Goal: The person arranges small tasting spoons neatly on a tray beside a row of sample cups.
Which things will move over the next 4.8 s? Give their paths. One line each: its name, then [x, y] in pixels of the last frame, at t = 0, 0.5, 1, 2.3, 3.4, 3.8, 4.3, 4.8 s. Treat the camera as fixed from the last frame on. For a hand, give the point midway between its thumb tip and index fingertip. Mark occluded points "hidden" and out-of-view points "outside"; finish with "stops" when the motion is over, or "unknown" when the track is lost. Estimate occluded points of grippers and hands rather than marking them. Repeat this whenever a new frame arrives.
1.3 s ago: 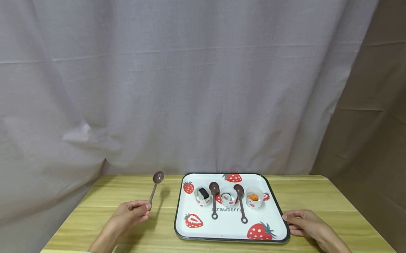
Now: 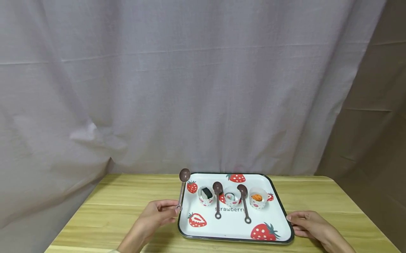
brown tasting spoon: [183, 190] [192, 192] [208, 192] [232, 195] [254, 195] [260, 196] [267, 197] [274, 198]
left hand: [187, 207] [197, 208] [213, 210] [241, 211] [264, 211] [269, 213] [276, 213] [284, 212]

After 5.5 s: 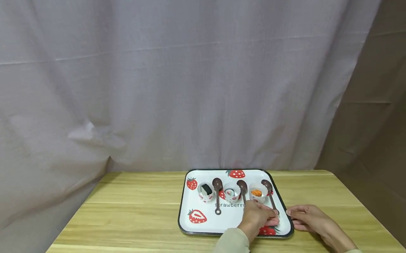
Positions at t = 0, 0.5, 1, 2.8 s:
left hand: [283, 211] [282, 213] [272, 200] unknown

